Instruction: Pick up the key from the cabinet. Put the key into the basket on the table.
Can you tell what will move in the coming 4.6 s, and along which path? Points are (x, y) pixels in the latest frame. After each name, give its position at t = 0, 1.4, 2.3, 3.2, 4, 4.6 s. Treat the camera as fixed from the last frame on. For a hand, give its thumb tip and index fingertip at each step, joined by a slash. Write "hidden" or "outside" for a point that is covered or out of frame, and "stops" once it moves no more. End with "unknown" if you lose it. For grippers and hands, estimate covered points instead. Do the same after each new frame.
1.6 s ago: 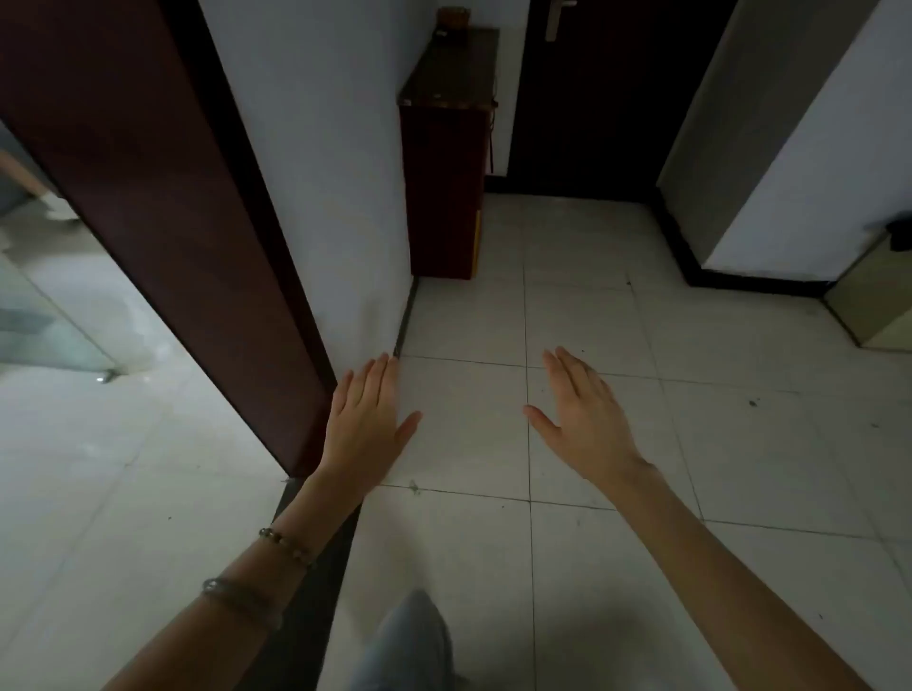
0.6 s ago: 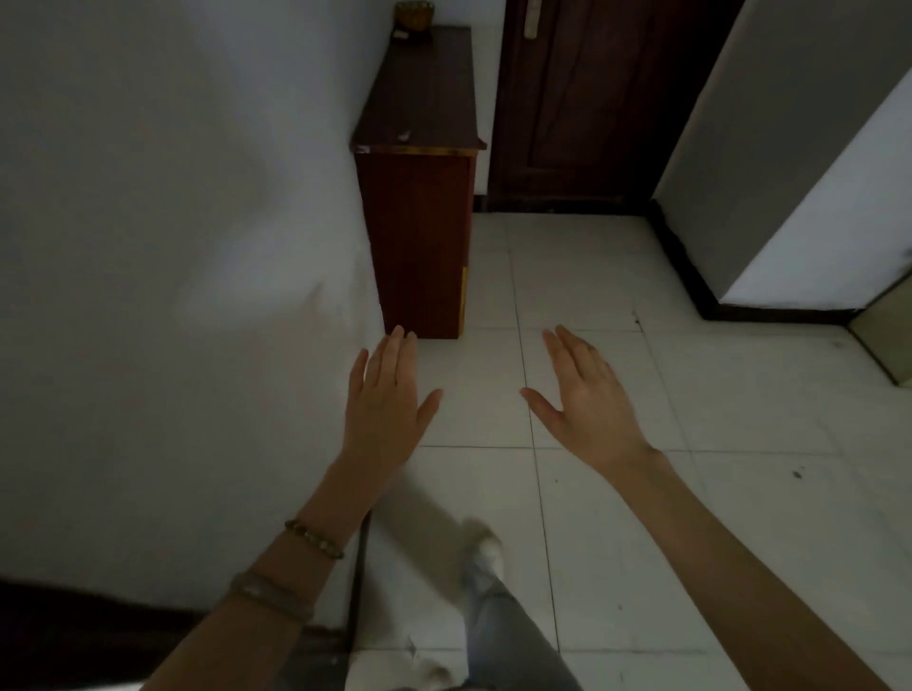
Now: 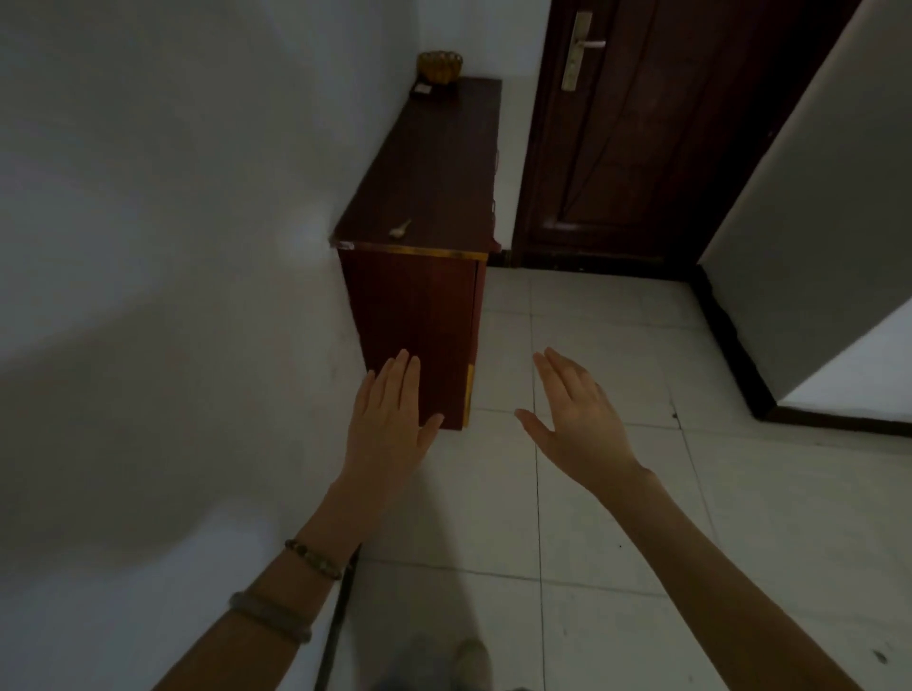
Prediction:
brass key with round head: (400, 229) (400, 229) (412, 223) (533, 201) (662, 183) (619, 124)
left hand: (435, 419)/(408, 367) (392, 251)/(370, 224) (398, 258)/(382, 231) (487, 219)/(479, 202) (615, 199)/(604, 178) (578, 147)/(570, 126)
right hand: (520, 409)/(541, 354) (406, 225)/(401, 207) (409, 241)/(408, 240) (543, 184)/(543, 179) (671, 168)/(671, 162) (625, 109)/(623, 105)

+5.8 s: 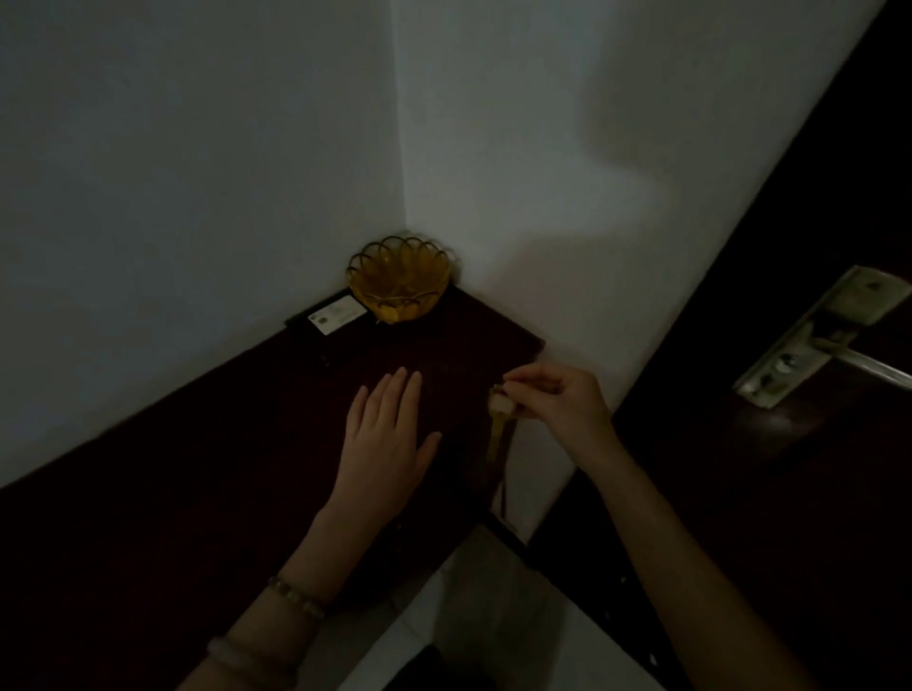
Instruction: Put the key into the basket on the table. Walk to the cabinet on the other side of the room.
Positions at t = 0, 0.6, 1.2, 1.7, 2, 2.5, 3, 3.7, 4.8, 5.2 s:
brass key with round head: (499, 417) (436, 267) (396, 288) (390, 292) (391, 293) (391, 293) (391, 293) hidden hidden hidden
left hand: (437, 434)/(413, 373) (401, 326)/(377, 285) (371, 319)/(340, 288) (371, 319)/(339, 287) (374, 313)/(342, 280) (392, 333)/(359, 290) (419, 463)/(377, 398) (645, 534)/(630, 443) unknown
right hand: (505, 387)/(504, 380) (444, 249)/(444, 240) (391, 272)/(387, 271) (397, 271)/(390, 269) (399, 252)/(396, 234) (430, 285)/(436, 238) (474, 431)/(488, 353) (687, 540)/(750, 464) unknown

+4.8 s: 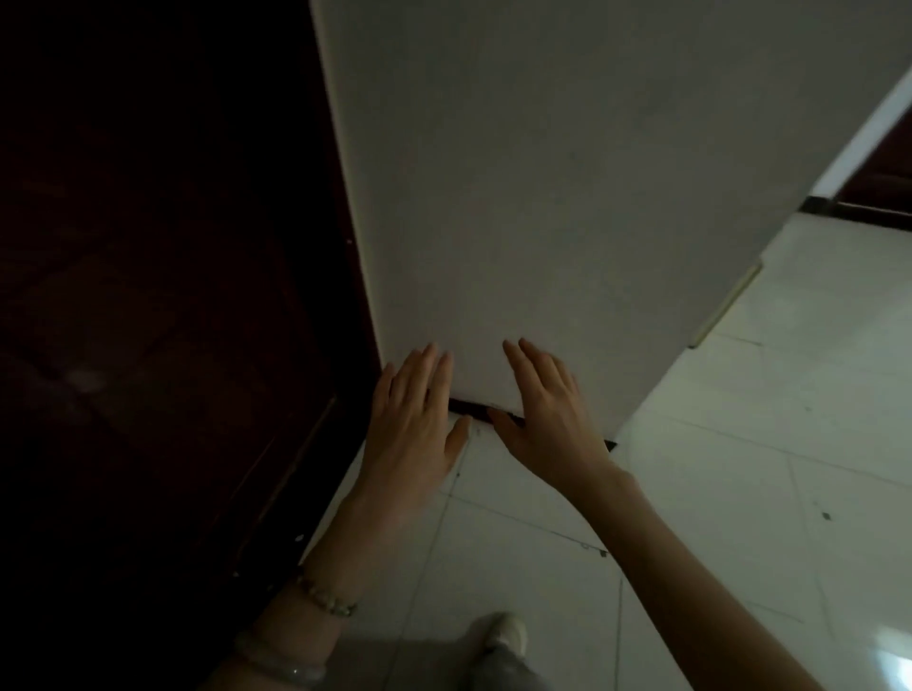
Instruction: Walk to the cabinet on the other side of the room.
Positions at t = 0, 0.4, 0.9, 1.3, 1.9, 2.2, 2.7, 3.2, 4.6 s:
left hand: (466, 418)/(441, 354) (610, 379)/(601, 320) (789, 385)/(792, 327) (867, 343)/(874, 297) outside outside outside outside (873, 115)/(861, 98)
right hand: (489, 407)/(509, 339) (640, 378)/(678, 320) (811, 397)/(879, 353) (902, 355)/outside outside outside outside outside (896, 98)/(892, 81)

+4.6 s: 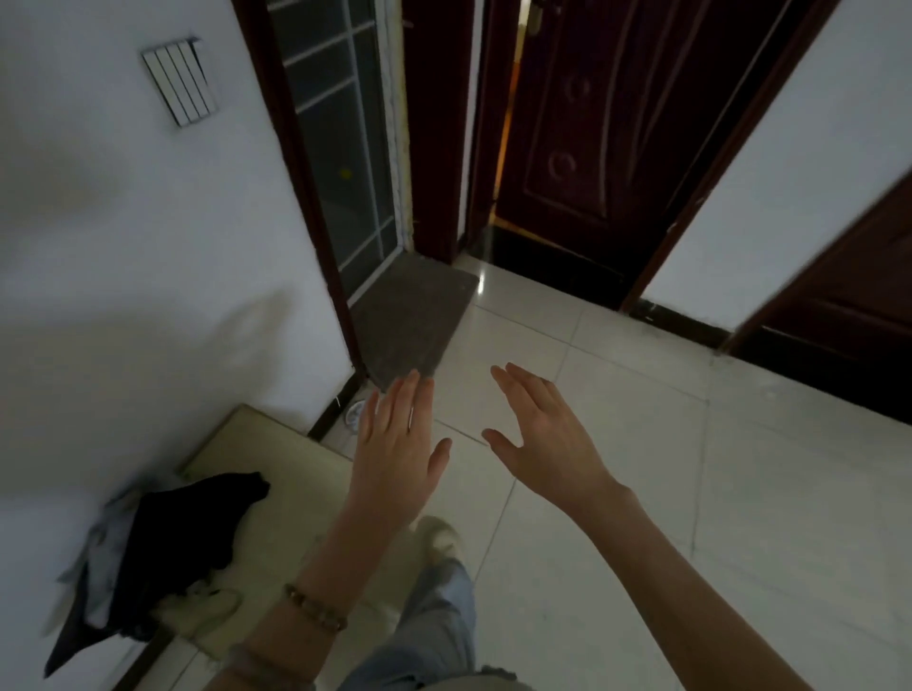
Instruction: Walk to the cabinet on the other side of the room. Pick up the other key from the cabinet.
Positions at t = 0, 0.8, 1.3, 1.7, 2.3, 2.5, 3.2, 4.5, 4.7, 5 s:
silver key with square head: (311, 549) (311, 549) (311, 549) (311, 549) (311, 549) (310, 550) (331, 503) (262, 669) outside outside
left hand: (442, 449)/(421, 387) (338, 323)/(297, 297) (315, 405)/(254, 416) (330, 512)/(281, 553) (351, 557)/(321, 595) (353, 564)/(323, 601) (367, 551)/(330, 608) outside outside unknown
right hand: (484, 430)/(496, 364) (360, 283)/(341, 248) (314, 347)/(271, 337) (306, 460)/(271, 465) (325, 528)/(316, 540) (324, 533)/(318, 543) (313, 513)/(315, 513) outside outside outside

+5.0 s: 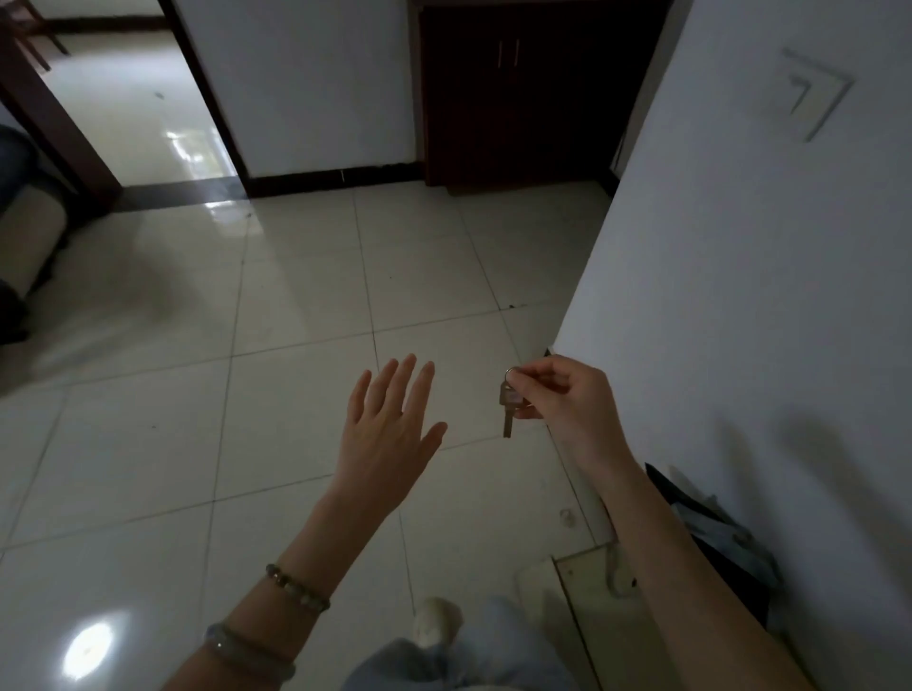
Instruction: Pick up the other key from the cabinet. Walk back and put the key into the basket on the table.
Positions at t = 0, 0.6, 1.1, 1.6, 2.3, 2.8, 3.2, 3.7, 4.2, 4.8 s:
silver key with square head: (509, 403) (515, 194) (527, 113) (538, 49) (586, 13) outside outside outside outside outside
left hand: (444, 422)/(423, 364) (474, 216)/(458, 183) (498, 140)/(484, 118) (514, 74)/(508, 55) (561, 37)/(558, 18) (594, 15)/outside outside outside outside outside
right hand: (512, 376)/(511, 376) (518, 179)/(518, 179) (528, 107)/(530, 101) (541, 44)/(541, 41) (590, 9)/(590, 7) outside outside outside outside outside

